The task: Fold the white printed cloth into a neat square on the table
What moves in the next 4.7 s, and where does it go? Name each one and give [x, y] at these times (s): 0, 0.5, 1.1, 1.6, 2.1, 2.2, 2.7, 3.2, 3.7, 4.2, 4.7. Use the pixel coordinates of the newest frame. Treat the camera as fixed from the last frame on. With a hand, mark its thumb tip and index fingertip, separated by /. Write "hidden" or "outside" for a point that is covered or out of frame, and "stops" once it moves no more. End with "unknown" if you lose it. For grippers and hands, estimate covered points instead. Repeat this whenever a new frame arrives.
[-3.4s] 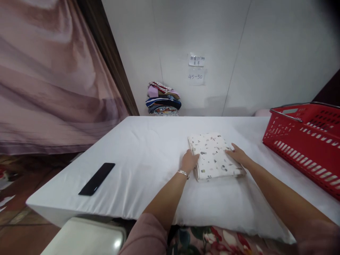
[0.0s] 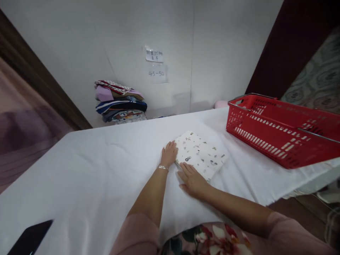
left hand: [176, 149]/[178, 144] [176, 148]/[177, 143] [176, 148]/[177, 144] [177, 149]/[178, 144] [170, 145]/[170, 146] [168, 147]/[169, 148] [167, 158]/[165, 152] [174, 158]/[175, 153] [169, 169]/[173, 165] [169, 167]/[172, 166] [168, 171]/[172, 167]
right hand: [181, 186]/[177, 172] [188, 186]/[184, 169] [195, 182]/[192, 167] [193, 193]/[187, 178] [219, 162]/[224, 153] [216, 159]/[222, 149] [197, 167]/[194, 156] [195, 180]/[189, 168] [193, 173]/[190, 170] [193, 171]/[191, 170] [195, 176]/[190, 169]

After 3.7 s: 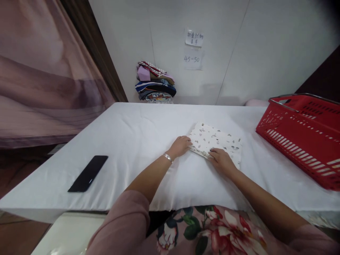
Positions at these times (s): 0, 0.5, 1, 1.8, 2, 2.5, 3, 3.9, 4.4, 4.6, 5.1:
white printed cloth: [215, 143] [214, 144] [215, 145] [214, 145] [214, 146] [212, 148] stops
left hand: [189, 148]/[193, 146] [190, 147]/[192, 147] [188, 149]/[192, 147] [190, 142]/[190, 144] [188, 140]/[187, 139] [194, 149]/[189, 141] [200, 144]/[193, 135] [203, 138]/[196, 130] [203, 138]/[197, 130] [203, 138]/[197, 129] [203, 147]/[196, 139]
right hand: [210, 158]/[208, 155] [212, 156]/[208, 155] [211, 160]/[208, 154] [231, 157]/[232, 150] [231, 155]/[234, 149] [229, 150]/[228, 143] [222, 144]/[225, 139] [217, 140]/[220, 134] stops

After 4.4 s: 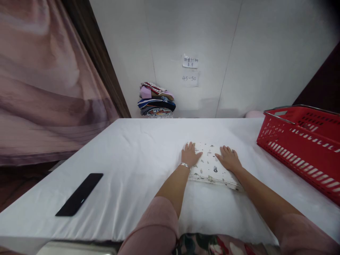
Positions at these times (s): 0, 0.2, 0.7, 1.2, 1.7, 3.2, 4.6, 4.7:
white printed cloth: [211, 164] [210, 164] [210, 162] [212, 162] [214, 162] [216, 165] [222, 158] [221, 165]
left hand: [201, 152]/[195, 144] [201, 152]/[195, 143] [201, 163]/[194, 153] [199, 163]/[194, 154] [193, 160]/[185, 158] [189, 165]/[188, 155] [185, 153]/[187, 144] [182, 148]/[184, 140]
right hand: [217, 155]/[220, 148] [217, 154]/[220, 148] [217, 154]/[219, 149] [229, 163]/[233, 154] [235, 167]/[243, 160] [245, 178]/[244, 166] [258, 157]/[253, 146] [260, 152]/[254, 143]

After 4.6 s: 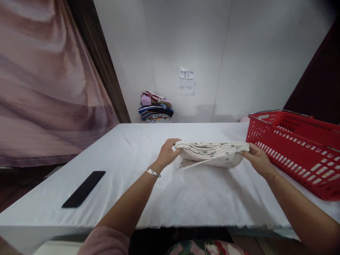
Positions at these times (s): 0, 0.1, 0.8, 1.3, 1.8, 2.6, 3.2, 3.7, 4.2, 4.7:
white printed cloth: [210, 152] [210, 158] [200, 169] [201, 168] [200, 169] [201, 171] [199, 170] stops
left hand: [179, 149]/[181, 142] [177, 145]/[178, 138] [185, 150]/[183, 147] [196, 187]/[200, 179] [174, 150]/[174, 155] [176, 154]/[175, 152] [175, 149]/[173, 150] [176, 149]/[175, 147] [179, 149]/[179, 150] [180, 148]/[180, 150]
right hand: [239, 150]/[237, 142] [240, 145]/[237, 140] [211, 150]/[212, 153] [212, 150]/[212, 154] [212, 151]/[213, 155] [212, 151]/[213, 155] [211, 150]/[212, 154] [212, 151]/[212, 153] [211, 152]/[209, 147] [210, 149]/[209, 151]

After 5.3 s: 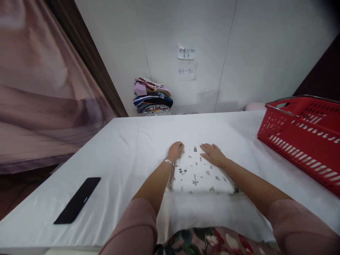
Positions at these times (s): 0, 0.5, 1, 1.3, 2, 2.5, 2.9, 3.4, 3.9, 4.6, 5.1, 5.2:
white printed cloth: [203, 169] [202, 169] [201, 169] [203, 169] [206, 169] [204, 168] [205, 170] [215, 169] [214, 164] [213, 165] stops
left hand: [182, 146]/[184, 147] [194, 156]/[191, 148] [193, 155]/[190, 146] [193, 155]/[190, 146] [193, 155]/[190, 147] [180, 149]/[174, 146] [181, 150]/[177, 145] [186, 159]/[182, 159] [182, 162]/[181, 161] [181, 164]/[183, 164] [184, 165]/[184, 164] [184, 166]/[184, 164]
right hand: [201, 154]/[199, 147] [201, 154]/[199, 147] [198, 157]/[198, 148] [204, 156]/[206, 146] [223, 164]/[225, 155] [228, 169]/[231, 161] [228, 168]/[233, 161] [232, 152]/[230, 145] [199, 165]/[196, 164] [187, 169]/[190, 170] [191, 163]/[189, 166] [191, 164]/[189, 166]

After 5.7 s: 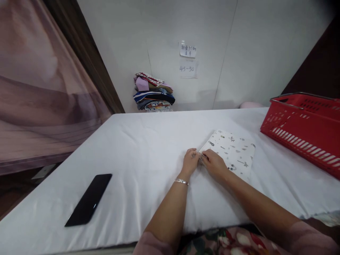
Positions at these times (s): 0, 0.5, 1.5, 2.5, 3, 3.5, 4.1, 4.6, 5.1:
white printed cloth: [228, 153] [228, 154] [227, 154] [225, 156] [224, 157] [223, 161] [224, 161] [227, 157] [233, 159]
left hand: [198, 154]/[200, 157] [194, 152]/[196, 153] [197, 151]/[197, 153] [195, 152]/[197, 155] [195, 152]/[197, 155] [195, 153]/[196, 156] [195, 154]/[196, 157] [195, 154]/[197, 155] [210, 157]/[203, 145]
right hand: [203, 156]/[202, 159] [204, 154]/[204, 158] [201, 159]/[199, 159] [209, 144]/[209, 136] [206, 139]/[206, 134] [213, 140]/[205, 138] [213, 141]/[209, 140] [220, 138]/[216, 137] [242, 134]/[239, 135]

